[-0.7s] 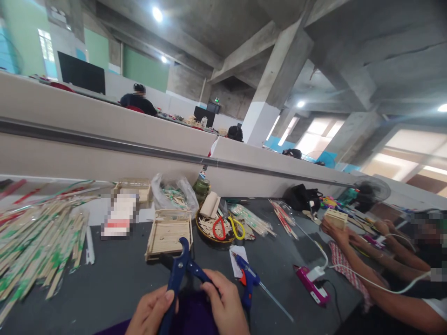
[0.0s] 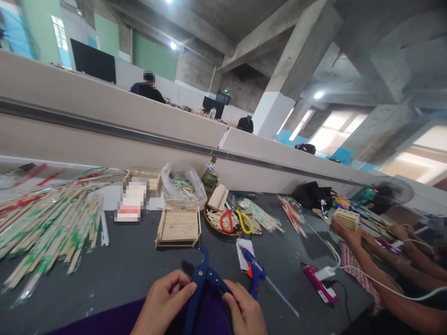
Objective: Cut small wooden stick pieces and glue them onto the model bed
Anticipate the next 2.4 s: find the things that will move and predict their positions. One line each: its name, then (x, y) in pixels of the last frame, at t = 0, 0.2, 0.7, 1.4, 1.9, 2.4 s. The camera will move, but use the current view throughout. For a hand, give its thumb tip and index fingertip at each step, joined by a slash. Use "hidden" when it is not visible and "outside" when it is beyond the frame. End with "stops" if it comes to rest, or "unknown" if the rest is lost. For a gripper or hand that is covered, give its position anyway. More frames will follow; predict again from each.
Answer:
blue-handled cutter: (203, 276) (202, 276) (197, 277) (202, 276) (235, 257) (227, 252)
left hand: (196, 281)/(187, 297) (190, 283)/(186, 300) (183, 283)/(181, 300) (186, 286)/(186, 300) (203, 331)/outside outside
right hand: (227, 293)/(219, 283) (225, 297)/(217, 285) (220, 300)/(215, 284) (227, 300)/(221, 287) (259, 279)/(252, 268) (245, 269)/(241, 267)

